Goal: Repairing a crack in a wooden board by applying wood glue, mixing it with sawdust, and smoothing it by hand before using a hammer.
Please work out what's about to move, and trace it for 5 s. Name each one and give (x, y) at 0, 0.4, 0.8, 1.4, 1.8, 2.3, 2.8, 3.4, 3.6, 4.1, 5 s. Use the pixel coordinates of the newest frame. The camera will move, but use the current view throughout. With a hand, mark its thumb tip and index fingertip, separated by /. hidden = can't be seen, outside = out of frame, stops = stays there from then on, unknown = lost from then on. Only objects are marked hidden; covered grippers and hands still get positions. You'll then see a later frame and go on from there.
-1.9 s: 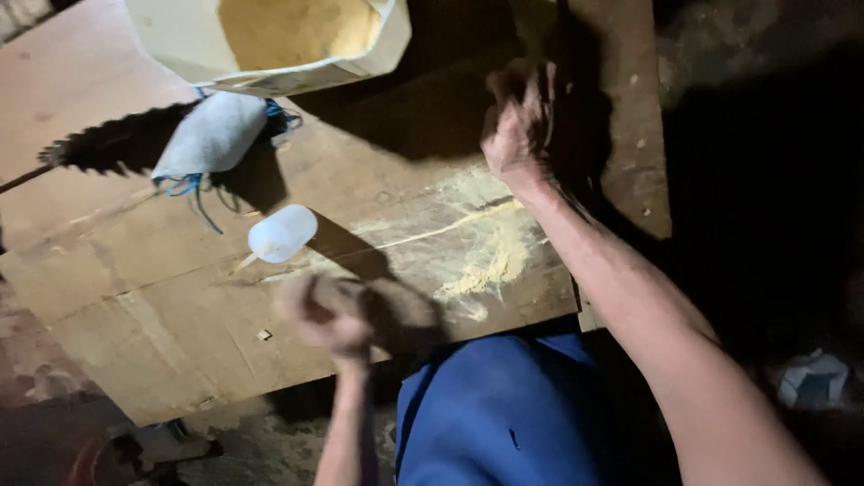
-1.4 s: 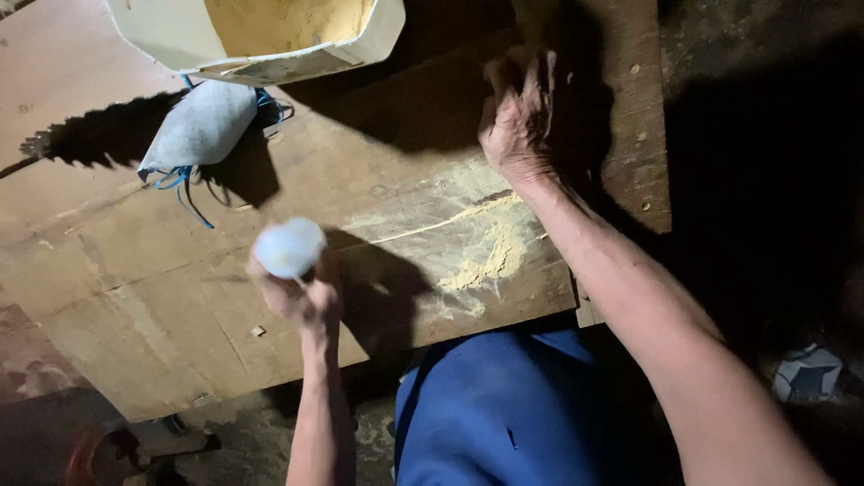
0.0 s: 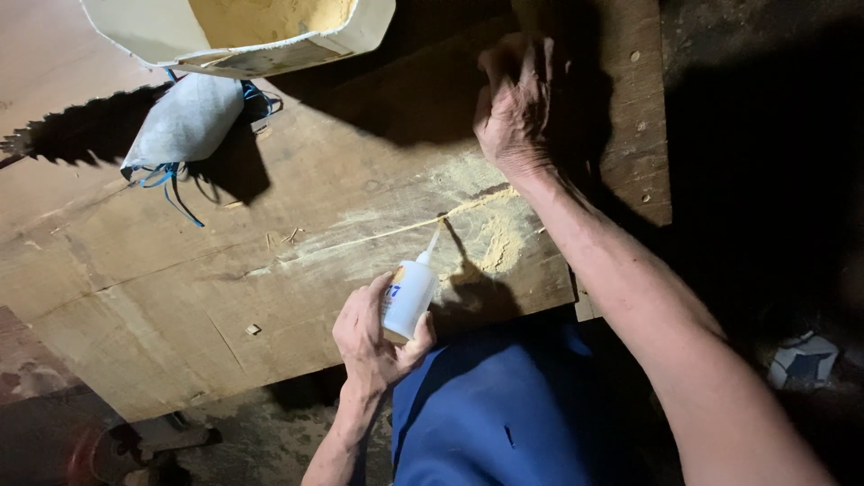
white plastic glue bottle: (408, 298) (415, 292) (405, 296) (401, 298) (393, 303) (378, 304) (383, 303) (369, 307) (363, 310) (346, 318) (335, 322)
left hand: (427, 315)/(389, 277) (438, 309)/(397, 269) (425, 313)/(387, 274) (418, 313)/(382, 274) (411, 316)/(377, 276) (399, 319)/(355, 285) (400, 316)/(362, 283) (386, 318)/(350, 288) (380, 319)/(344, 290) (366, 326)/(325, 298) (358, 329)/(313, 301)

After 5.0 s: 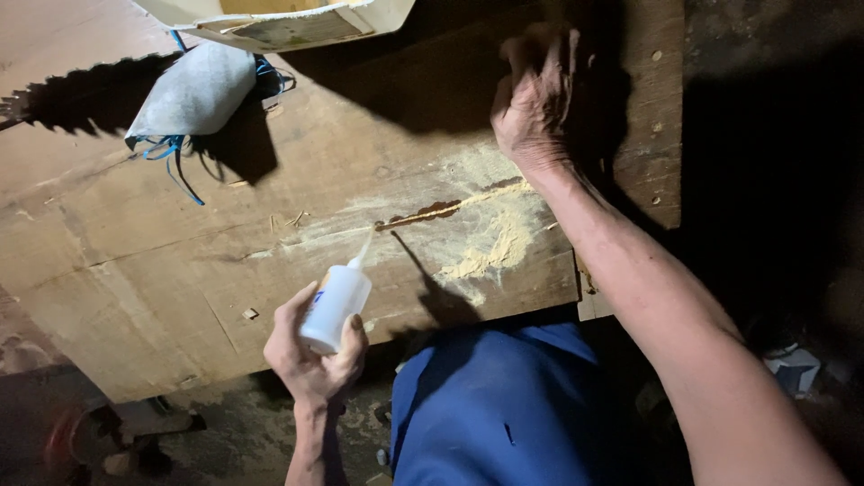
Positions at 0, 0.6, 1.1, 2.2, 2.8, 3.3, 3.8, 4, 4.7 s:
white plastic glue bottle: (335, 308) (330, 304) (298, 313) (322, 163) stops
left hand: (358, 316)/(312, 286) (348, 310)/(308, 286) (313, 317)/(273, 296) (348, 181)/(292, 143) (476, 324)/(486, 302) (529, 312)/(543, 242) (546, 274)/(562, 220) (535, 266)/(547, 235) (580, 217)/(572, 214)
right hand: (516, 93)/(508, 58) (515, 84)/(511, 47) (513, 90)/(508, 59) (509, 87)/(505, 58) (513, 92)/(505, 63) (505, 87)/(500, 59) (502, 83)/(497, 48) (495, 90)/(495, 57) (477, 114)/(465, 103)

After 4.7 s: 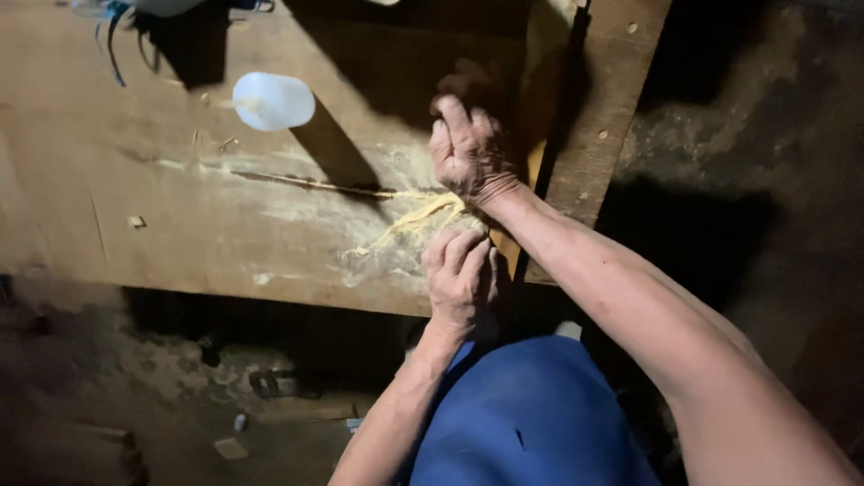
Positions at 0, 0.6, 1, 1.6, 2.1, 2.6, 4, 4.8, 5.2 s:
orange-and-white wood strip: (532, 155) (532, 155) (532, 155) (532, 155) (532, 155) (532, 155) (594, 120) stops
left hand: (496, 250)/(490, 245) (496, 260)/(495, 246) (505, 248)/(502, 245) (498, 268)/(478, 248) (538, 236)/(452, 211) (539, 210)/(459, 166) (558, 272)/(524, 231) (546, 255)/(481, 198) (509, 288)/(444, 236)
right hand: (442, 123)/(435, 108) (451, 125)/(444, 117) (458, 125)/(450, 113) (489, 151)/(425, 54) (481, 174)/(427, 49) (480, 175)/(435, 57) (566, 186)/(549, 150) (519, 213)/(483, 171) (495, 269)/(462, 225)

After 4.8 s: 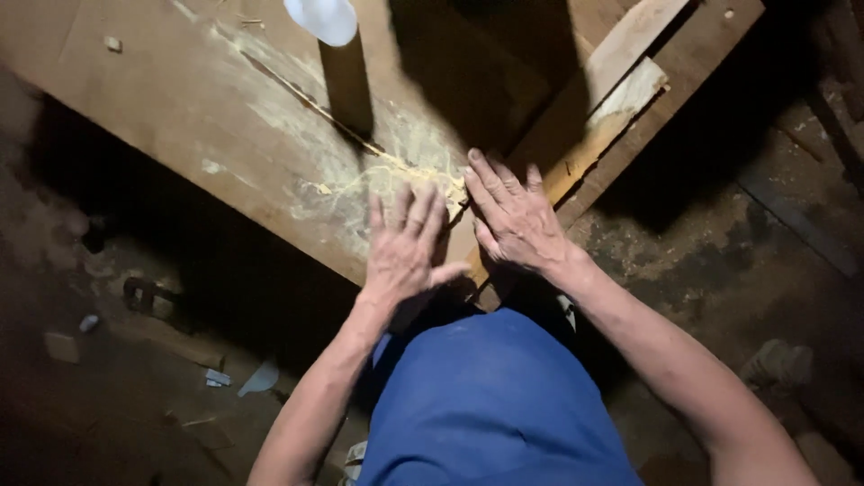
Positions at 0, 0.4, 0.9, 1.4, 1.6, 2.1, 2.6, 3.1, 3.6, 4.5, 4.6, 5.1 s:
white plastic glue bottle: (323, 16) (323, 16) (323, 16) (323, 16) (323, 16) (323, 16) (323, 16) (323, 16) (290, 140) (381, 265) (384, 265) (408, 254)
left hand: (479, 267)/(450, 190) (434, 282)/(402, 207) (452, 251)/(422, 174) (466, 293)/(458, 212) (479, 246)/(459, 159) (456, 265)/(433, 186) (462, 259)/(444, 189) (368, 40)/outside (330, 156)/(255, 121) (394, 280)/(363, 243) (398, 279)/(367, 242) (430, 266)/(394, 229)
right hand: (475, 220)/(464, 167) (430, 260)/(422, 207) (442, 242)/(453, 174) (472, 211)/(464, 157) (488, 205)/(482, 150) (481, 229)/(467, 178) (468, 211)/(465, 159) (429, 254)/(430, 190) (427, 268)/(429, 198) (458, 198)/(468, 139) (467, 195)/(473, 139) (501, 194)/(478, 136)

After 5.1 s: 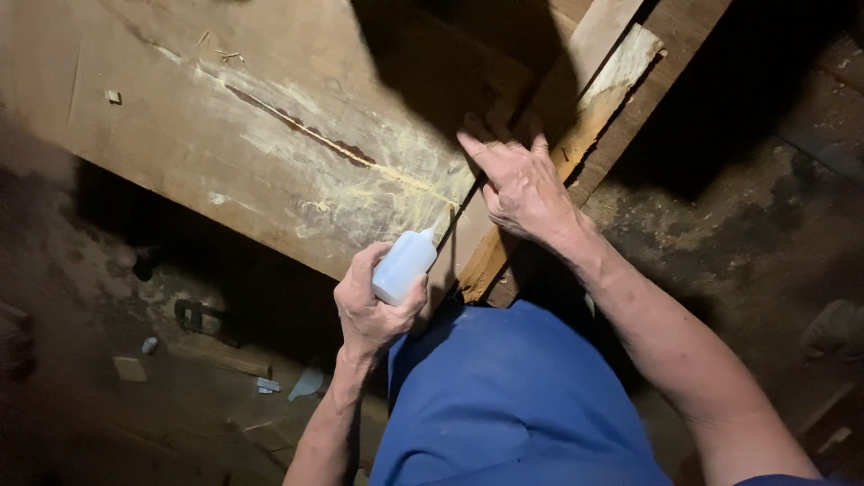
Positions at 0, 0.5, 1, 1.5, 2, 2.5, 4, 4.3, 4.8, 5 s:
white plastic glue bottle: (404, 266) (412, 261) (418, 257) (418, 254) (408, 251) (393, 246) (249, 188) (231, 164) stops
left hand: (426, 276)/(387, 243) (432, 270)/(395, 242) (435, 265)/(402, 238) (436, 263)/(404, 233) (425, 258)/(393, 231) (411, 252)/(377, 226) (285, 191)/(214, 169) (261, 160)/(191, 148) (402, 243)/(403, 242) (385, 224)/(389, 229)
right hand: (497, 190)/(464, 136) (495, 191)/(462, 137) (498, 187)/(466, 137) (497, 185)/(465, 138) (496, 186)/(466, 139) (494, 188)/(466, 139) (486, 182)/(455, 137) (486, 183)/(458, 139) (472, 169)/(460, 140) (499, 131)/(483, 129)

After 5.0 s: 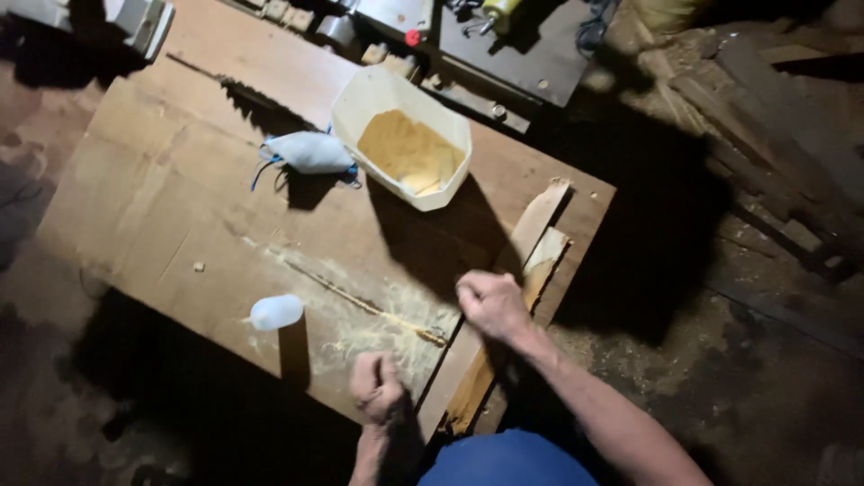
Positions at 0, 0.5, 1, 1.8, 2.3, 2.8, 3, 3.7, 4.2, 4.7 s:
hammer with red-tipped handle: (423, 16) (423, 16) outside (372, 407) (387, 375) (389, 370) (391, 374) (387, 381) (366, 402) (374, 396)
left hand: (387, 357)/(390, 362) (361, 367)/(371, 355) (371, 325)/(371, 326) (402, 393)/(391, 378) (399, 387)/(399, 347) (399, 385)/(402, 343) (397, 390)/(406, 346) (412, 381)/(404, 345) (385, 392)/(379, 365) (383, 420)/(365, 395)
right hand: (469, 288)/(459, 287) (438, 38)/(445, 37) outside (428, 359)/(419, 324) (434, 298)/(452, 300) (434, 297)/(450, 296) (431, 301)/(449, 295) (429, 301)/(455, 305) (436, 314)/(445, 302) (388, 447)/(376, 413)

